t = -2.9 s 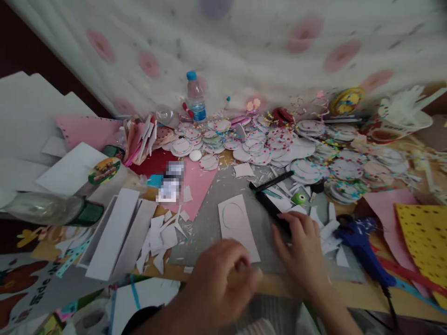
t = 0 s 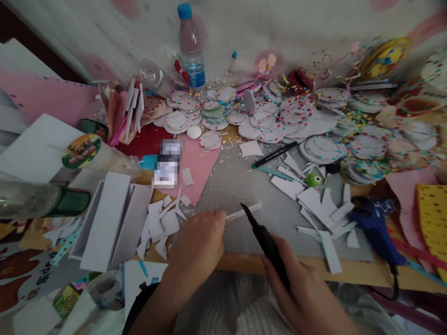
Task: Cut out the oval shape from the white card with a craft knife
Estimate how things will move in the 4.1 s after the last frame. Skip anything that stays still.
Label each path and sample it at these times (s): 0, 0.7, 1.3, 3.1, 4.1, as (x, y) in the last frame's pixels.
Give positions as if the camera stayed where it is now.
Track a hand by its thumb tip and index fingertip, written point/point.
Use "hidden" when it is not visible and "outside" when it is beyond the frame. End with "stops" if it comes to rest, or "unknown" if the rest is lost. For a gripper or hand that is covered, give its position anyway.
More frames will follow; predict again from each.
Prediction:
black craft knife: (270, 248) (266, 246) (263, 242) (346, 234) hidden
left hand: (217, 223)/(221, 229) (220, 223)/(222, 231) (219, 222)/(221, 231) (237, 204)/(230, 191) (240, 243)/(235, 197)
right hand: (265, 261)/(259, 239) (264, 256)/(262, 257) (265, 256)/(264, 256) (344, 248)/(335, 221) unknown

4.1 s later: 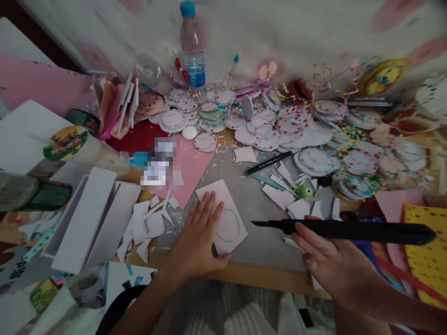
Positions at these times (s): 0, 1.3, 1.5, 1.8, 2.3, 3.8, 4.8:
black craft knife: hidden (280, 261) (283, 256) (283, 261) (280, 278) (250, 283) (269, 293)
left hand: (225, 251)/(224, 204) (234, 251)/(223, 200) (236, 249)/(224, 200) unknown

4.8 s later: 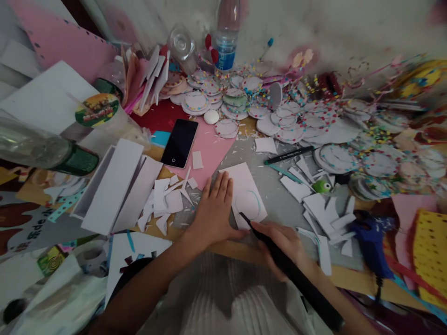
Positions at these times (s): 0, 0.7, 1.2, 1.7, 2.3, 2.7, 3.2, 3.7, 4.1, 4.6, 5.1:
white card with drawn oval: (243, 197) (247, 195) (246, 196) (245, 196) (245, 200) (245, 199) (247, 201) (257, 205) (245, 198) (239, 204) (237, 202)
black craft knife: (288, 268) (286, 270) (282, 278) (288, 268) (279, 275) (287, 269) (298, 267) (338, 285) (364, 285) (308, 262) (293, 248)
left hand: (247, 233)/(232, 180) (242, 234)/(238, 178) (233, 230)/(242, 178) (228, 228)/(244, 179) (217, 221)/(252, 186) (217, 222)/(253, 187) (222, 226)/(253, 186) (247, 245)/(251, 187) (261, 232)/(228, 190) (237, 217)/(229, 192) (240, 221)/(218, 193)
right hand: (263, 242)/(250, 227) (264, 244)/(249, 230) (258, 244)/(242, 231) (265, 246)/(247, 234) (254, 247)/(237, 237) (258, 246)/(241, 237) (261, 243)/(248, 240) (304, 250)/(286, 247) (326, 250)/(319, 234) (275, 231)/(271, 217) (264, 221)/(260, 207)

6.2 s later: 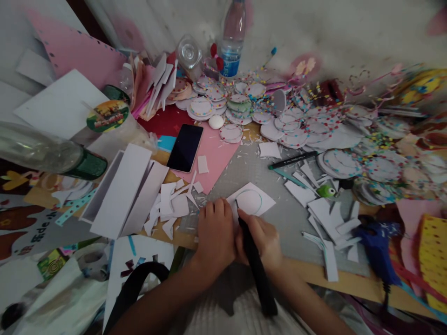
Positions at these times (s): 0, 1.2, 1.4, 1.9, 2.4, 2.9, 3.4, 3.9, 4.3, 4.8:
white card with drawn oval: (244, 205) (248, 210) (248, 211) (254, 220) (254, 216) (254, 209) (263, 223) (259, 219) (251, 215) (248, 210)
black craft knife: (254, 258) (285, 256) (288, 261) (298, 282) (293, 279) (372, 278) (313, 262) (346, 268) (302, 259) (280, 253)
left hand: (231, 226)/(226, 206) (239, 229)/(228, 201) (239, 229)/(228, 200) (241, 236)/(237, 203) (237, 228)/(242, 198) (246, 227)/(234, 198) (267, 269)/(251, 256) (258, 254)/(251, 197) (264, 248)/(234, 199) (259, 247)/(231, 201)
right hand: (243, 230)/(237, 213) (264, 236)/(252, 225) (264, 240)/(253, 227) (271, 255)/(260, 241) (269, 252)/(260, 236) (314, 243)/(303, 229) (281, 231)/(275, 217) (305, 230)/(301, 218) (273, 231)/(267, 217) (254, 228)/(248, 213)

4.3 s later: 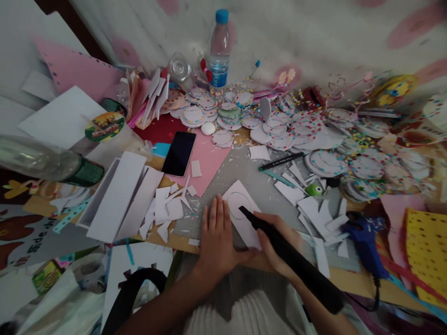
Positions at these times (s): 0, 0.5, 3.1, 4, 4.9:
white card with drawn oval: (242, 216) (239, 211) (242, 210) (242, 206) (242, 206)
black craft knife: (288, 255) (268, 250) (321, 255) (266, 245) (262, 249)
left hand: (257, 247)/(226, 201) (252, 247)/(223, 203) (243, 244)/(241, 224) (238, 236)/(232, 209) (235, 234)/(232, 209)
right hand: (261, 230)/(256, 216) (245, 228)/(238, 213) (286, 223)/(283, 211) (247, 224)/(241, 208) (247, 228)/(241, 212)

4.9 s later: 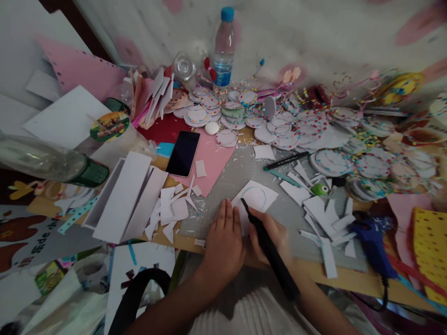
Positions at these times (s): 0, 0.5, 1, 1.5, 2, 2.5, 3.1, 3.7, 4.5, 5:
white card with drawn oval: (248, 206) (248, 206) (248, 206) (248, 210) (249, 215) (250, 215) (250, 215) (246, 205) (245, 198) (246, 197)
black craft knife: (270, 249) (265, 251) (282, 260) (282, 249) (284, 263) (277, 274) (288, 279) (313, 275) (279, 248) (284, 257)
left hand: (241, 234)/(237, 208) (241, 234)/(237, 209) (241, 234)/(237, 207) (225, 229)/(237, 203) (222, 229)/(240, 205) (223, 229)/(240, 206) (223, 228)/(240, 206) (231, 213)/(241, 185) (248, 218)/(238, 184) (249, 217)/(239, 183)
right hand: (254, 228)/(248, 212) (251, 229)/(244, 214) (263, 235)/(258, 221) (260, 227)/(254, 214) (261, 238)/(253, 223) (258, 243)/(253, 227) (267, 251)/(258, 236) (284, 242)/(280, 229) (258, 223)/(254, 210) (261, 232)/(255, 217)

